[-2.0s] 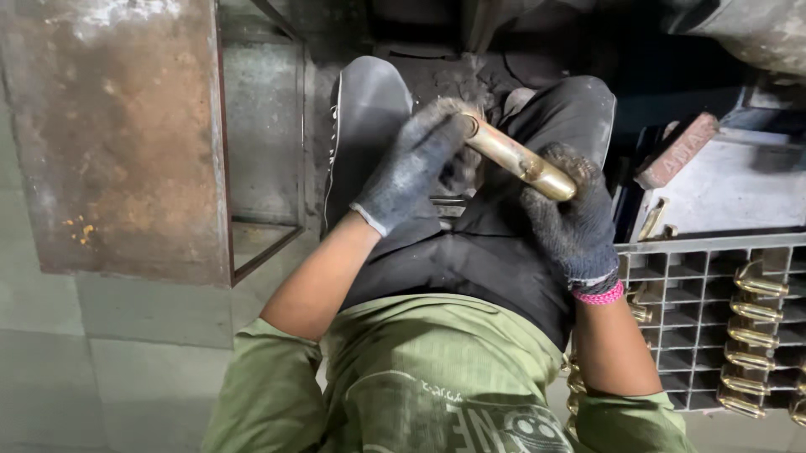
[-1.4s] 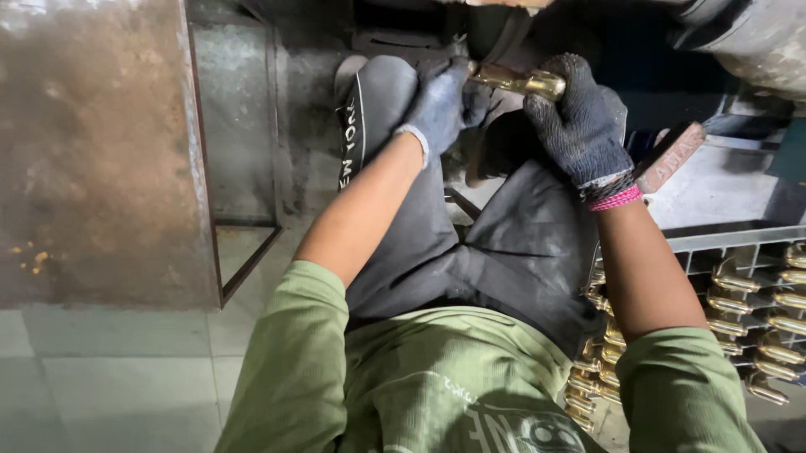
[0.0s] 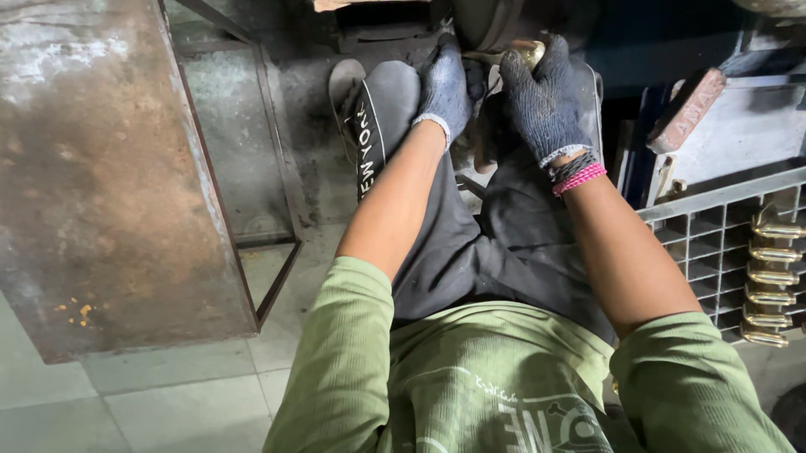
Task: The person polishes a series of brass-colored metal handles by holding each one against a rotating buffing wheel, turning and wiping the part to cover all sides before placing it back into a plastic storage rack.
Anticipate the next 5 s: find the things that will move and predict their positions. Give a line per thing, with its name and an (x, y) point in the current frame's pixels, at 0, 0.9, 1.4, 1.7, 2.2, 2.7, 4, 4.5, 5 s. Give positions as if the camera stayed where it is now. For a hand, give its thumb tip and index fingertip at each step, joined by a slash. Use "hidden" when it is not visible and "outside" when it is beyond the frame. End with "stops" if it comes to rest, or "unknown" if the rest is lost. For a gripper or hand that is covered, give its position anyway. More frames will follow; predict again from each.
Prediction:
brass lever handle: (504, 55) (583, 202) (627, 249) (587, 165) (492, 77) (488, 68) (486, 70) (484, 68) (541, 164)
left hand: (450, 35)/(462, 56) (571, 126)/(595, 115) (667, 185)/(676, 167) (547, 126)/(550, 120) (439, 54)/(447, 60) (435, 54)/(444, 55) (452, 24)/(452, 58) (445, 17)/(442, 53) (516, 196)/(522, 198)
right hand: (509, 53)/(548, 30) (548, 254)/(586, 223) (560, 299)/(635, 273) (600, 206)/(622, 170) (499, 89)/(515, 55) (495, 78)/(530, 34) (489, 92)/(490, 95) (494, 93)/(492, 104) (535, 157)/(544, 128)

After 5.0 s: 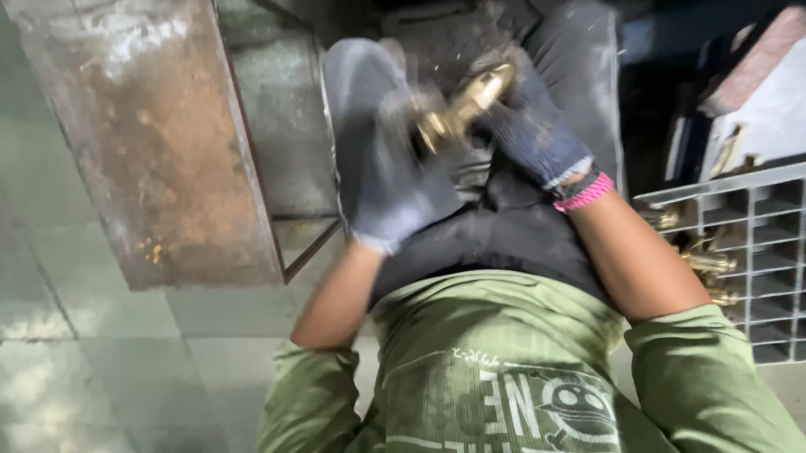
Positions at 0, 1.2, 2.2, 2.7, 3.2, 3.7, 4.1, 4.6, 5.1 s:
brass lever handle: (469, 103) (534, 165) (460, 33) (460, 54) (449, 42) (452, 58) (446, 37) (446, 63) (478, 20)
left hand: (440, 133)/(440, 131) (477, 192)/(467, 167) (438, 34)/(459, 37) (438, 45)/(448, 49) (422, 35)/(431, 37) (421, 32)/(437, 43) (425, 29)/(442, 42) (401, 34)/(420, 40) (468, 14)/(492, 5)
right hand: (470, 101)/(479, 72) (558, 152)/(529, 118) (460, 54)/(470, 2) (437, 44)/(432, 52) (440, 70)/(444, 37) (442, 79)/(434, 64) (439, 63)/(450, 33) (464, 85)/(451, 86) (474, 21)/(481, 14)

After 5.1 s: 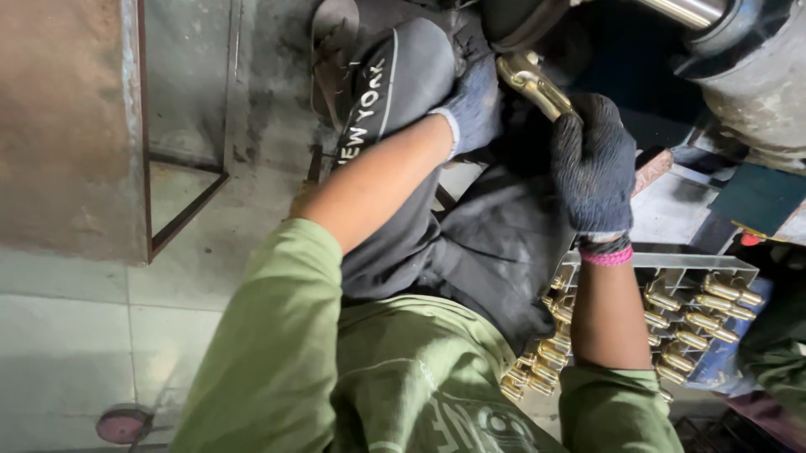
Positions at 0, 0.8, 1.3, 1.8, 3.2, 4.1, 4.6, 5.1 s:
brass lever handle: (535, 87) (528, 79) (525, 76) (527, 79) (527, 102) (514, 77) (584, 252) (583, 285)
left hand: (507, 57)/(533, 65) (483, 62)/(505, 41) (484, 51)/(519, 43) (482, 49)/(513, 47) (503, 38)/(496, 70) (472, 52)/(474, 70) (605, 198)/(609, 180) (572, 219)/(613, 214)
right hand: (567, 114)/(569, 105) (557, 85)/(555, 85) (560, 87)/(550, 86) (559, 92)/(540, 108) (555, 116)/(543, 123) (531, 79)/(530, 88) (553, 287)/(538, 327) (548, 357)/(530, 334)

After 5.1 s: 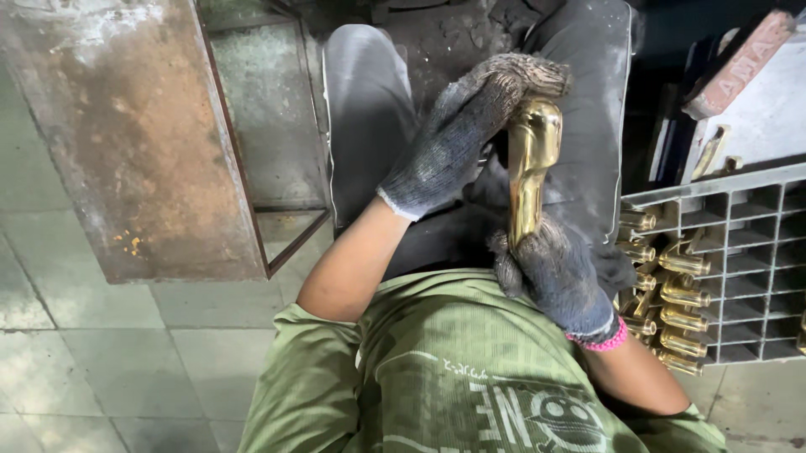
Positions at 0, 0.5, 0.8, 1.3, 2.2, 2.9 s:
brass lever handle: (530, 170) (531, 144) (550, 106) (510, 58) (495, 24) (561, 181)
left hand: (498, 110)/(527, 84) (485, 117)/(502, 68) (483, 153)/(502, 122) (499, 86)/(493, 66) outside/(485, 7) (525, 247)/(520, 211)
right hand: (507, 253)/(500, 240) (595, 182)/(594, 183) (612, 23)/(604, 25) (486, 57)/(494, 29) (493, 19)/(474, 26) (566, 102)/(568, 84)

